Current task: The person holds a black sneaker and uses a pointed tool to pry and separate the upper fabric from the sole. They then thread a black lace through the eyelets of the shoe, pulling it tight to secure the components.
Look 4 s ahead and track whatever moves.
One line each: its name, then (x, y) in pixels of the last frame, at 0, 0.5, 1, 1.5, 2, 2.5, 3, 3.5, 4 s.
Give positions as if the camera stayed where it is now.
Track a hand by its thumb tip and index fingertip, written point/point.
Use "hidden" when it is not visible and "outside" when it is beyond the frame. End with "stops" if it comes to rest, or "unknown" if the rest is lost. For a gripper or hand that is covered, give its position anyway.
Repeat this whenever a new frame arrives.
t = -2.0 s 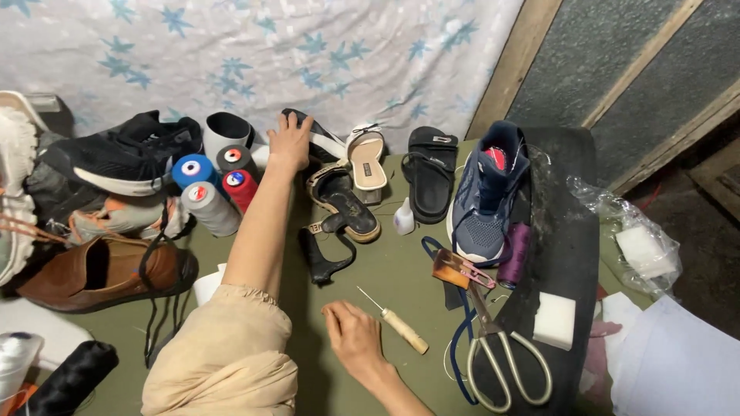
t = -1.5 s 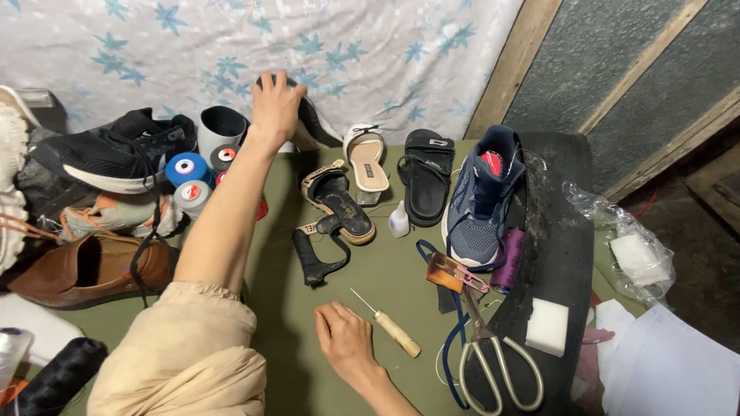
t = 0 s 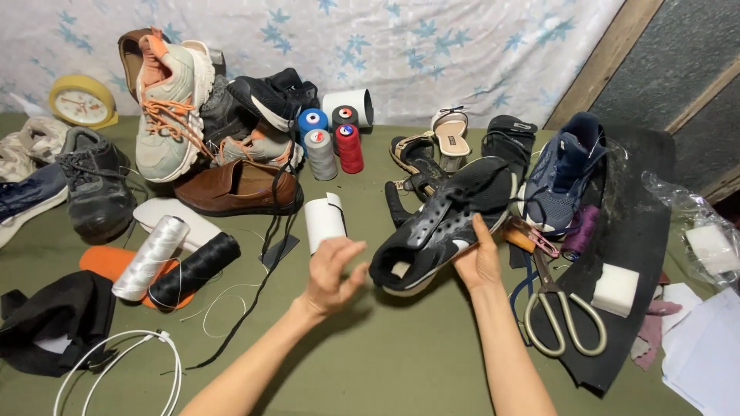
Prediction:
black sneaker with white sole: (445, 226) (407, 256) (404, 254) (402, 271) (405, 270) (404, 273) (404, 269) (418, 255) (403, 237)
rolled white sheet with black inside: (349, 106) (339, 99) (359, 62) (539, 94) (521, 171) (533, 176) (524, 173) (517, 175) (517, 175)
black sneaker lace: (449, 199) (429, 234) (426, 234) (426, 236) (452, 234) (455, 237) (466, 240) (436, 224) (423, 214)
left hand: (365, 266)/(362, 244) (379, 103)/(380, 102) (369, 71)/(368, 74) (533, 101)/(520, 102) (525, 183)/(529, 156) (514, 208)/(550, 151) (517, 227)/(565, 150) (399, 214)/(377, 177) (381, 249)/(391, 233)
right hand: (473, 212)/(468, 205) (427, 226)/(411, 228) (414, 231)/(403, 227) (415, 234)/(403, 233) (413, 231)/(402, 226) (416, 231)/(401, 231) (426, 228)/(410, 232) (447, 222)/(427, 221) (440, 208)/(426, 205)

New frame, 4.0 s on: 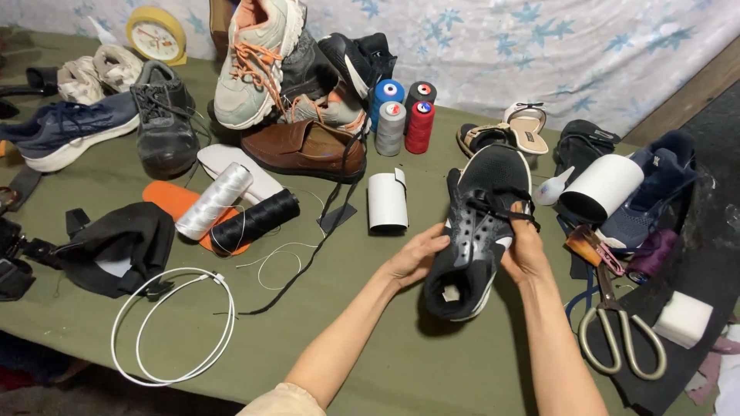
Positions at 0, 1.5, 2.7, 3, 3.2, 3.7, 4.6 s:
black sneaker with white sole: (478, 231) (472, 190) (469, 195) (460, 207) (461, 208) (460, 216) (451, 212)
black sneaker lace: (497, 211) (481, 180) (481, 189) (470, 199) (474, 190) (466, 202) (459, 200)
left hand: (450, 239)/(460, 224) (446, 254)/(442, 205) (446, 258)/(443, 201) (446, 254)/(444, 210) (440, 254)/(444, 222) (427, 246)/(433, 234) (411, 217)/(426, 213)
right hand: (515, 208)/(498, 203) (472, 251)/(478, 220) (471, 254)/(502, 218) (444, 252)/(493, 209) (496, 233)/(534, 209) (459, 253)/(481, 215) (493, 238)/(488, 222)

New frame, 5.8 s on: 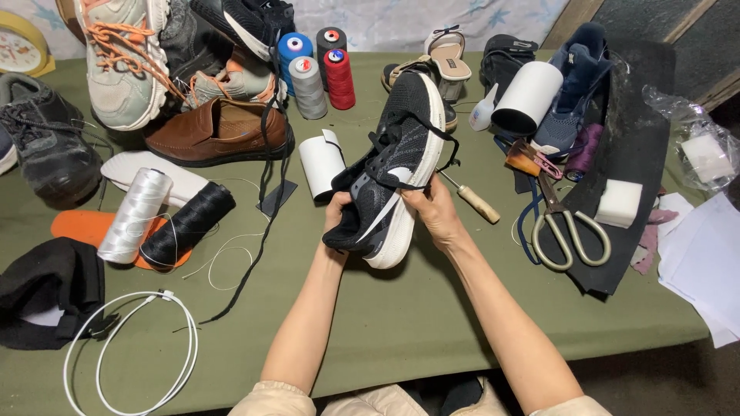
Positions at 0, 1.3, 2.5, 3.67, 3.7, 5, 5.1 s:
black sneaker with white sole: (393, 169) (434, 168) (411, 189) (406, 203) (409, 203) (430, 228) (431, 228)
black sneaker lace: (391, 168) (453, 134) (416, 149) (429, 179) (428, 179) (415, 190) (414, 188)
left hand: (377, 212)/(371, 199) (347, 207)/(385, 163) (371, 184)/(373, 171) (353, 176)/(351, 183) (355, 175)/(353, 184) (399, 214)/(392, 206) (400, 216)/(394, 213)
right hand: (401, 188)/(407, 166) (448, 180)/(424, 174) (425, 192)/(404, 188) (446, 209)/(433, 168) (447, 207)/(434, 167) (430, 181)/(424, 191) (426, 181)/(422, 190)

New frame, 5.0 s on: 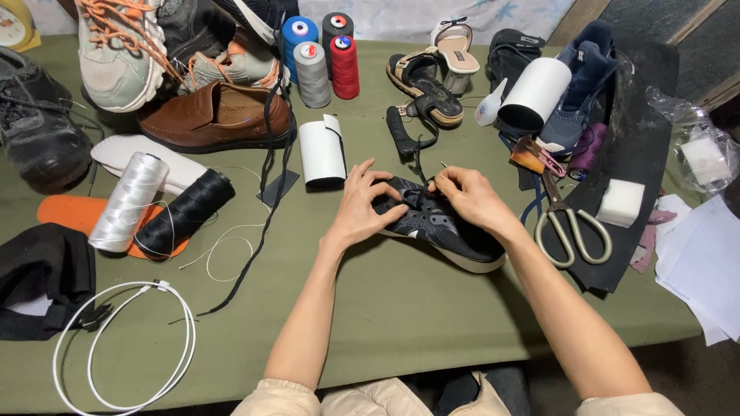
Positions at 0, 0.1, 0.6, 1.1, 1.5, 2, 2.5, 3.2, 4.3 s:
black sneaker with white sole: (437, 224) (438, 224) (437, 223) (436, 226) (435, 224) (427, 227) (420, 196) (442, 177) (439, 191)
black sneaker lace: (423, 185) (423, 183) (410, 175) (397, 175) (345, 224) (359, 173) (393, 133) (419, 73) (423, 84)
left hand: (406, 209)/(397, 201) (406, 211)/(400, 208) (404, 208)/(403, 207) (410, 201)/(410, 185) (382, 171)/(397, 185) (394, 139)/(412, 151) (461, 110)/(462, 131) (415, 55)/(434, 61) (476, 84)/(490, 98)
right hand: (439, 177)/(432, 187) (436, 177)/(430, 186) (422, 156)/(415, 167) (409, 157)/(398, 162) (445, 166)/(422, 151) (443, 222)/(439, 188) (442, 180)/(463, 142) (476, 129)/(457, 136) (460, 129)/(449, 128)

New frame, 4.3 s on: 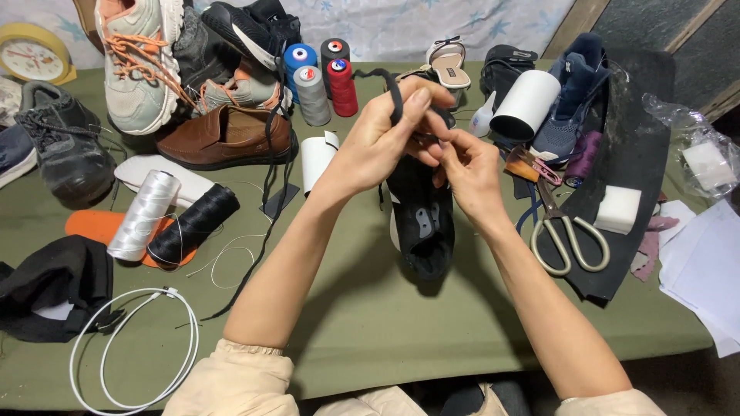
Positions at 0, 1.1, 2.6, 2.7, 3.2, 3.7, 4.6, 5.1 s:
black sneaker with white sole: (416, 196) (412, 182) (395, 201) (395, 201) (392, 201) (389, 202) (388, 201) (385, 196)
black sneaker lace: (395, 98) (432, 142) (360, 184) (359, 187) (357, 194) (354, 199) (340, 193) (310, 197)
left hand: (428, 95)/(451, 108) (405, 183)/(407, 128) (362, 158)/(369, 173) (358, 162)/(365, 174) (359, 163)/(369, 171) (349, 159)/(357, 181) (343, 160)/(349, 172) (319, 157)/(317, 158)
right hand: (440, 138)/(430, 139) (438, 126)/(416, 140) (409, 232)/(417, 186) (414, 230)/(415, 192) (406, 226)/(402, 196) (403, 232)/(399, 198) (418, 213)/(414, 187) (414, 226)/(408, 193)

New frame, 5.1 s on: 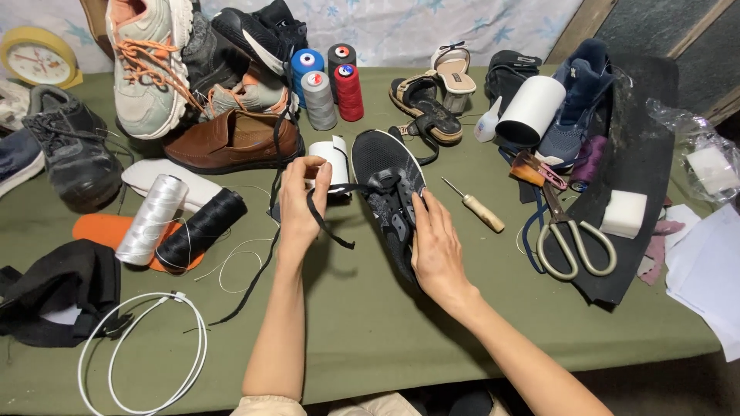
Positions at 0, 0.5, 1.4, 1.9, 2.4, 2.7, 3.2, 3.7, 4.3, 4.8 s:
black sneaker with white sole: (392, 201) (392, 204) (385, 206) (387, 206) (390, 204) (390, 204) (392, 204) (402, 202) (406, 202) (411, 223)
black sneaker lace: (318, 202) (324, 206) (365, 194) (370, 199) (374, 202) (372, 204) (370, 204) (339, 205) (377, 204) (355, 175)
left hand: (327, 162)/(324, 163) (343, 211)/(340, 199) (349, 199)/(365, 188) (363, 197)/(374, 195) (380, 205)/(382, 196) (384, 207)/(384, 200) (386, 200)/(389, 197) (294, 185)/(296, 180) (371, 191)/(367, 168) (336, 170)/(336, 155)
right hand: (420, 231)/(414, 198) (419, 236)/(414, 201) (416, 240)/(409, 208) (416, 239)/(411, 207) (416, 239)/(410, 207) (415, 239)/(410, 207) (415, 235)/(410, 204) (434, 224)/(429, 197) (434, 223)/(431, 196) (433, 225)/(428, 209)

